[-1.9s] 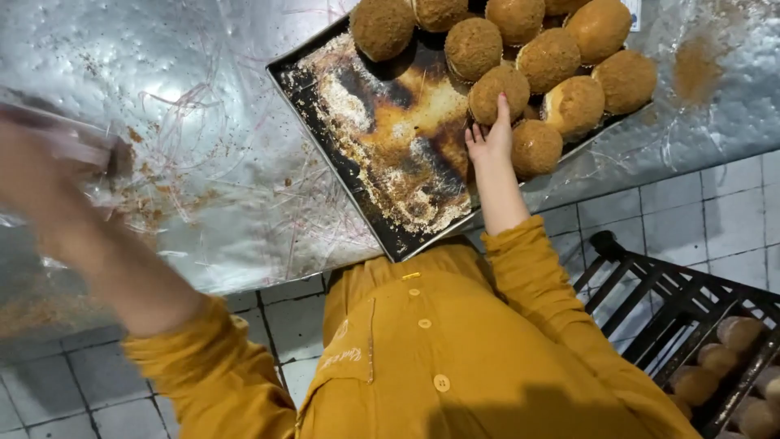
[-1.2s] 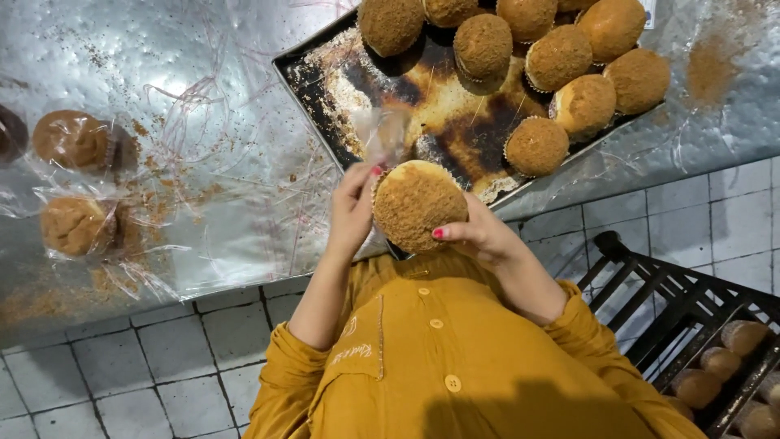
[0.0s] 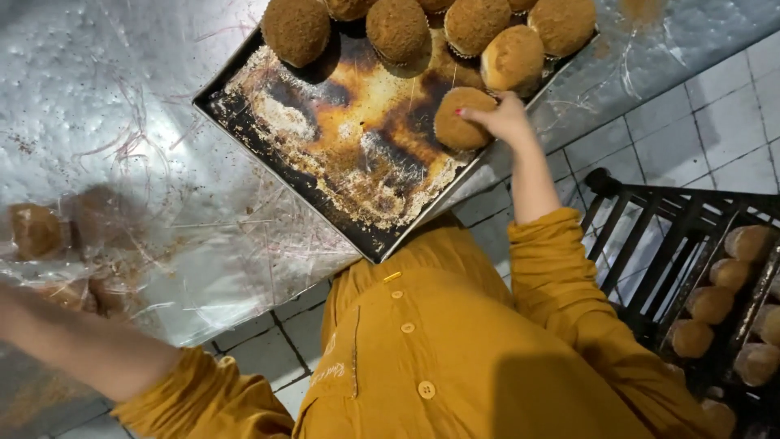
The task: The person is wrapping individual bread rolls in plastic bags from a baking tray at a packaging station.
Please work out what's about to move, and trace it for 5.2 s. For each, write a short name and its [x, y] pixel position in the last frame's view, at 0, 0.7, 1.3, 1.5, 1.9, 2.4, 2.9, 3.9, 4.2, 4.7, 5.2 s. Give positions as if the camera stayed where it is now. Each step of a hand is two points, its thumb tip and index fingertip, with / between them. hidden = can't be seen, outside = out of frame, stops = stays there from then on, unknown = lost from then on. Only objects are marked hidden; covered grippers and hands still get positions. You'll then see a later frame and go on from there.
bread roll in paper cup: [464, 118] [407, 207] [383, 192] [353, 187] [348, 185] [315, 184] [327, 191] [325, 195] [321, 192] [302, 174] hidden
clear plastic bag: hidden [384, 149] [351, 154] [326, 152] [326, 157] [300, 165] [311, 159] [325, 174] [324, 176] [316, 174] hidden
left hand: [8, 218]/[6, 223] [382, 175]/[389, 166] [346, 216]/[355, 200] [318, 203]/[317, 178] [323, 207]/[319, 183] [306, 197]/[305, 173] [312, 204]/[314, 185] [297, 204]/[293, 185] [300, 202]/[299, 184] [273, 205]/[272, 195] outside
right hand: [458, 112]/[489, 102] [425, 224]/[413, 177] [379, 201]/[399, 159] [396, 183]/[385, 166] [405, 164]/[385, 169] [373, 166]/[361, 162] [335, 201]/[350, 156] [377, 174]/[377, 149] [368, 174]/[342, 180] [377, 150]/[367, 129] [388, 32]/[410, 39]

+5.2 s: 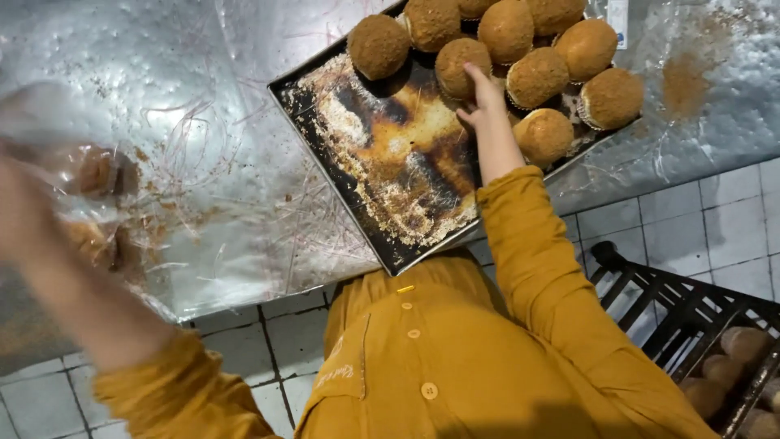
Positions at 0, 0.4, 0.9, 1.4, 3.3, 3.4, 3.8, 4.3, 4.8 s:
bread roll in paper cup: [462, 68] [441, 124] [428, 206] [411, 179] hidden hidden hidden hidden hidden
bread roll in paper cup: [544, 137] [544, 137] [544, 137] [544, 137] [533, 137] [517, 140] [470, 170] [416, 231] [426, 197]
clear plastic bag: hidden [353, 147] [401, 138] [385, 145] hidden hidden hidden hidden hidden
clear plastic bag: hidden hidden hidden hidden hidden hidden [363, 172] [404, 171] [404, 152]
left hand: outside/[20, 154] [345, 159]/[310, 132] [382, 177]/[387, 165] [371, 180]/[376, 163] unknown
right hand: [463, 61]/[477, 73] [428, 131]/[444, 98] [428, 240]/[432, 182] [437, 186]/[427, 168] [532, 121]/[553, 129] [517, 129]/[536, 133] [495, 157]/[471, 152] [437, 243]/[412, 201] [427, 201]/[433, 167]

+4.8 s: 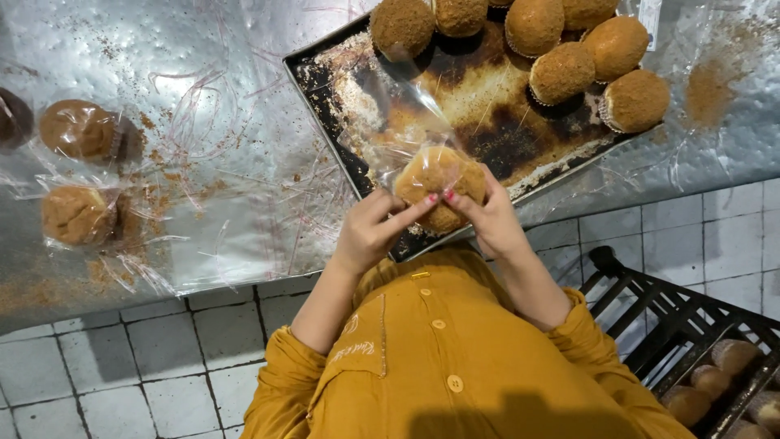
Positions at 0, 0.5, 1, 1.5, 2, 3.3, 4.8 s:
bread roll in paper cup: [439, 189] [420, 176] [401, 181] [142, 130] hidden hidden hidden
bread roll in paper cup: [562, 73] [562, 73] [562, 73] [562, 73] [572, 70] [449, 183] hidden
bread roll in paper cup: [534, 24] [534, 24] [534, 24] [534, 24] [534, 24] [534, 24] [507, 31]
clear plastic bag: [420, 140] [403, 149] [391, 152] [149, 125] hidden hidden hidden
clear plastic bag: hidden hidden hidden hidden [260, 230] [427, 119] [89, 59]
left hand: [407, 211]/[425, 202] [384, 187]/[395, 167] [374, 183]/[385, 166] [97, 113]/[119, 127] [310, 234]/[282, 206] [428, 192]/[444, 191] [95, 79]/[121, 92]
right hand: [441, 193]/[448, 159] [461, 165]/[446, 165] [437, 180]/[421, 166] [502, 130]/[512, 110] [599, 56]/[588, 75] [431, 218]/[457, 168] [516, 28]/[522, 49]

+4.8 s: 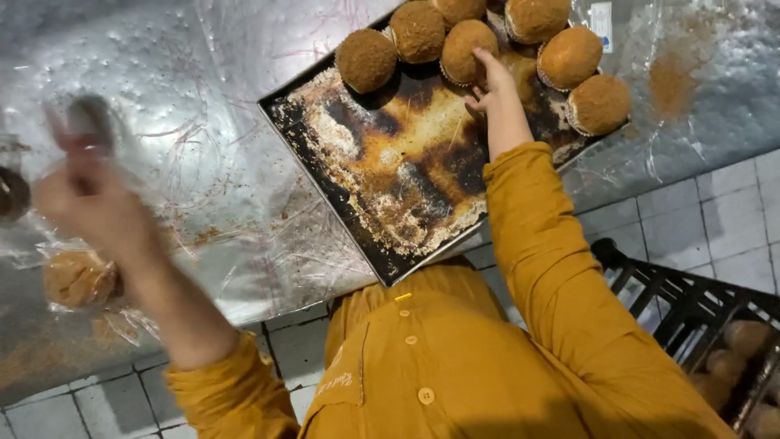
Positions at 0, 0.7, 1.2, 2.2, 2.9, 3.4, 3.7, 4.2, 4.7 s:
bread roll in paper cup: [468, 52] [428, 212] [442, 220] [406, 224] hidden hidden hidden hidden hidden
bread roll in paper cup: [598, 105] [598, 105] [598, 105] [598, 105] [586, 100] [394, 187] [342, 226] [317, 280] [335, 254]
clear plastic bag: hidden [384, 147] [419, 169] [397, 216] hidden hidden hidden hidden hidden
clear plastic bag: hidden hidden hidden hidden hidden [257, 255] [286, 242] [274, 228] [286, 209]
left hand: [83, 153]/[108, 161] [378, 181]/[381, 173] [404, 219]/[419, 215] [356, 202]/[370, 186] [320, 237]/[277, 216] [278, 251]/[244, 233] [282, 242]/[281, 235] [286, 263]/[289, 254] [298, 246]/[296, 229]
right hand: [476, 49]/[487, 65] [438, 235]/[427, 177] [430, 263]/[441, 206] [444, 203]/[453, 185] [575, 94]/[580, 114] [401, 201]/[403, 186] [356, 229]/[349, 211] [329, 309]/[302, 258] [355, 250]/[337, 225]

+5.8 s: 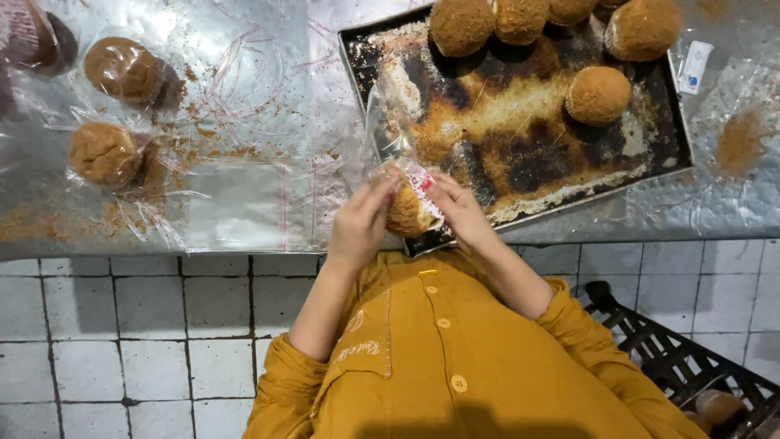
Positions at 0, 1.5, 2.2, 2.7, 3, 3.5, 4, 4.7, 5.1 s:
bread roll in paper cup: [412, 201] [415, 163] [259, 125] [133, 95] [51, 75] stops
bread roll in paper cup: [598, 95] [598, 95] [562, 101] [480, 160] [478, 214] [478, 228] [461, 197] [411, 195] hidden
clear plastic bag: [392, 146] [408, 165] [143, 98] [89, 86] [52, 78] stops
clear plastic bag: hidden hidden hidden [482, 131] [504, 153] [535, 146] [505, 151] [424, 186] hidden
left hand: [387, 198]/[397, 180] [386, 171]/[394, 157] [137, 71]/[146, 71] [475, 144]/[469, 115] [489, 163]/[495, 150] [484, 196]/[498, 191] [472, 194]/[488, 180] [392, 170]/[400, 164] [241, 134]/[224, 115]
right hand: [423, 189]/[411, 186] [446, 178]/[443, 149] [591, 86]/[606, 108] [534, 148]/[541, 134] [556, 223]/[544, 180] [516, 248]/[538, 189] [525, 193]/[522, 177] [527, 144]/[520, 140] outside/[473, 43]

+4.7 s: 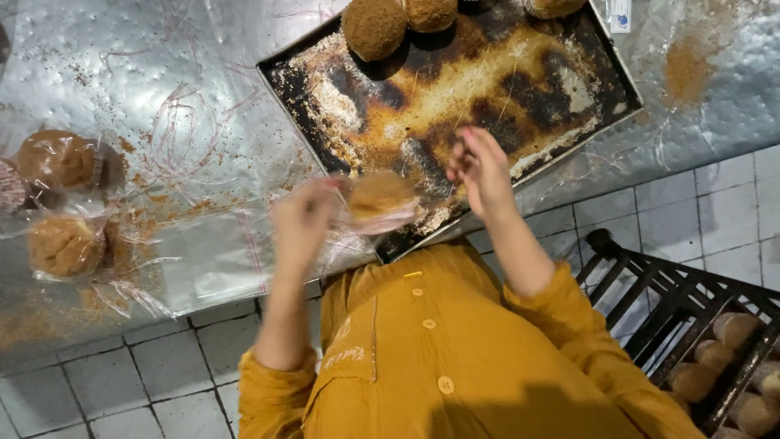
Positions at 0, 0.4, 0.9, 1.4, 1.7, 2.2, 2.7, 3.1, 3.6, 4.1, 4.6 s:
bread roll in paper cup: [373, 27] [366, 32] [357, 107] [371, 245] [378, 235] [372, 199] [315, 199] hidden hidden hidden hidden
bread roll in paper cup: [429, 11] [429, 11] [429, 11] [429, 11] [429, 11] [429, 11] [429, 11] outside [373, 131] [400, 208] [381, 177]
clear plastic bag: hidden hidden [217, 259] [354, 177] [359, 167] [354, 169] [297, 201] [46, 159] hidden hidden hidden
clear plastic bag: hidden hidden hidden hidden hidden hidden hidden [196, 255] [281, 138] [380, 147] [372, 159]
left hand: [333, 198]/[339, 191] [178, 201]/[155, 189] [286, 249]/[274, 220] [352, 206]/[350, 196] [338, 205]/[343, 194] [341, 207]/[342, 185] [247, 188]/[252, 184] outside/[15, 162] [287, 165]/[289, 151] [353, 198]/[362, 181] [370, 211]/[375, 190]
right hand: [459, 137]/[454, 133] [358, 10]/[392, 43] [347, 110]/[359, 88] [386, 255]/[365, 210] [392, 277]/[373, 203] [394, 232]/[395, 174] [421, 111]/[418, 115] outside/[445, 8] [372, 125]/[368, 104] [401, 245]/[402, 185] [407, 195]/[413, 165]

